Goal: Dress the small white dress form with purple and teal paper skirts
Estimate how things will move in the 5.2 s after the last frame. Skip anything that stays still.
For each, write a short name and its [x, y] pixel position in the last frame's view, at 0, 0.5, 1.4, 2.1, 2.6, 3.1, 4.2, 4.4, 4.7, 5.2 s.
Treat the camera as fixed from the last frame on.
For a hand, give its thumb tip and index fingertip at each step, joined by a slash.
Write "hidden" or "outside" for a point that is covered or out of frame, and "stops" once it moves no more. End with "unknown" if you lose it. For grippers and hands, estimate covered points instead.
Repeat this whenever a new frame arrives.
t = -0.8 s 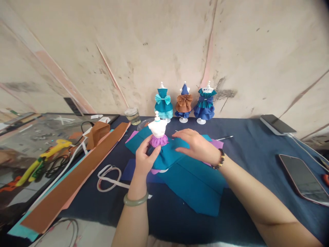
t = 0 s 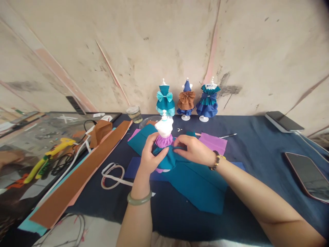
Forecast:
right hand: [175, 150]/[174, 149] [173, 150]/[168, 151] [173, 146]/[173, 147] [173, 147]/[173, 147] [172, 148]/[170, 149] [172, 146]/[175, 145] [171, 147]/[172, 148] [171, 147]/[172, 147] [172, 147]/[172, 146] [172, 150]/[171, 150]

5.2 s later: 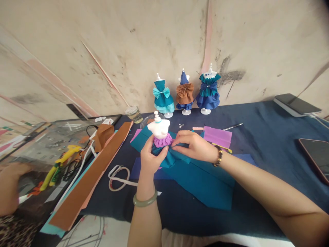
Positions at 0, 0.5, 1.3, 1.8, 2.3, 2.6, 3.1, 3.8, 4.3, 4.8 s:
white dress form with purple paper skirt: [162, 141] [164, 141] [169, 139] [190, 116] [188, 117] [189, 117] [186, 120] [197, 107] [185, 117] [170, 112]
pleated teal paper skirt: [170, 157] [171, 157] [171, 157] [183, 134] [178, 134] [178, 134] [176, 135] [188, 124] [180, 136] [172, 131]
left hand: [166, 147]/[159, 134] [167, 147]/[161, 134] [162, 144]/[147, 126] [148, 140]/[143, 136] [174, 139]/[172, 150] [164, 139]/[165, 139] [178, 143]/[175, 147] [166, 142]/[165, 139] [178, 148]/[177, 147] [173, 141]/[170, 137]
right hand: [173, 148]/[172, 149] [172, 145]/[172, 146] [176, 147]/[168, 129] [185, 122]/[187, 117] [183, 124]/[188, 114] [183, 125]/[188, 115] [181, 127]/[187, 117] [193, 110]/[194, 108] [184, 122]/[185, 115] [184, 124]/[183, 127]

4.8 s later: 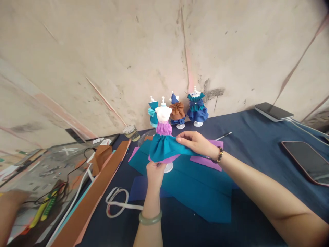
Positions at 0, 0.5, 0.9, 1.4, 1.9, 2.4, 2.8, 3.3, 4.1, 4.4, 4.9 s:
white dress form with purple paper skirt: [164, 129] [163, 132] [157, 131] [161, 130] [163, 131] [159, 130] [156, 129] [157, 129] [169, 133] [181, 136] [170, 153]
pleated teal paper skirt: [167, 147] [167, 147] [167, 146] [162, 148] [163, 147] [161, 147] [160, 146] [161, 146] [170, 154] [179, 155] [176, 175]
left hand: [169, 156]/[166, 152] [164, 158]/[161, 156] [160, 158]/[157, 158] [155, 159]/[153, 159] [153, 160]/[152, 157] [151, 160]/[150, 157] [150, 159]/[148, 156] [151, 159]/[149, 158] [168, 160]/[165, 157] [168, 164]/[166, 157] [168, 167]/[162, 152]
right hand: [176, 140]/[176, 142] [186, 141]/[184, 140] [182, 139]/[180, 136] [171, 156]/[172, 158] [171, 157]/[171, 158] [172, 156]/[169, 153] [174, 152]/[170, 153] [172, 153]/[171, 154] [176, 140]/[175, 130] [179, 133]/[178, 134] [164, 159]/[164, 154]

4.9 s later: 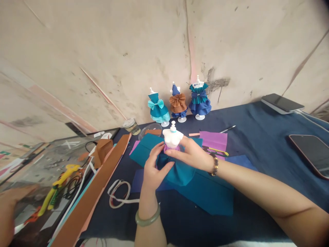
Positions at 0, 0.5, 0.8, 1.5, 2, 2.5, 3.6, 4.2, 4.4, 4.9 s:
white dress form with purple paper skirt: [172, 147] [164, 152] [162, 152] stops
left hand: [170, 161]/[163, 146] [163, 158]/[155, 145] [162, 158]/[157, 147] [166, 161]/[160, 148] [167, 159]/[162, 149] [168, 160]/[163, 150] [168, 160]/[162, 149] [171, 162]/[163, 151] [168, 160]/[162, 150] [168, 161]/[162, 148]
right hand: [165, 153]/[165, 148] [174, 163]/[169, 149] [175, 165]/[177, 158] [174, 160]/[171, 162] [171, 162]/[171, 163] [170, 160]/[172, 158] [173, 160]/[173, 161] [171, 160]/[174, 159] [172, 160]/[176, 157] [172, 161]/[172, 161]

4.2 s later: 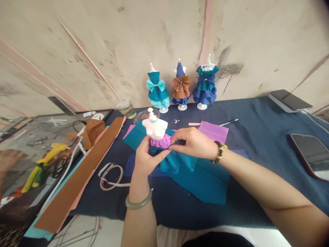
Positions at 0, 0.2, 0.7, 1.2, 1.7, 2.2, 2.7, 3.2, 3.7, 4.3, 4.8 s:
right hand: [169, 148]/[173, 148] [171, 148]/[175, 146] [171, 149]/[171, 149] [169, 148]/[173, 146] [173, 148]/[170, 150] [171, 147]/[172, 146] [172, 147]/[170, 140] [175, 149]/[174, 149] [172, 149]/[171, 148] [168, 149]/[171, 146] [172, 149]/[170, 149]

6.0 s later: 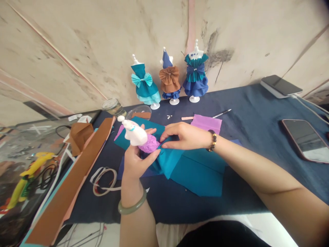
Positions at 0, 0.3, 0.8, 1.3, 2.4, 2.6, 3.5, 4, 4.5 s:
white dress form with purple paper skirt: [148, 143] [148, 142] [149, 142] [147, 142] [150, 141] [149, 140] [131, 133] [132, 131] [128, 131]
pleated teal paper skirt: [167, 160] [167, 161] [168, 161] [168, 159] [165, 159] [164, 159] [153, 141] [147, 146] [145, 142]
left hand: [159, 150]/[151, 132] [159, 151]/[152, 133] [160, 151]/[151, 133] [159, 150]/[148, 130] [160, 149]/[147, 128] [160, 148]/[149, 129] [142, 136]/[137, 127] [142, 134]/[137, 127] [137, 132]/[135, 129]
right hand: [163, 148]/[161, 146] [164, 152]/[161, 153] [161, 149]/[162, 147] [162, 146]/[162, 144] [161, 147]/[163, 146] [161, 146]/[161, 144] [159, 155]/[155, 157] [156, 153]/[147, 157] [153, 162]/[146, 165]

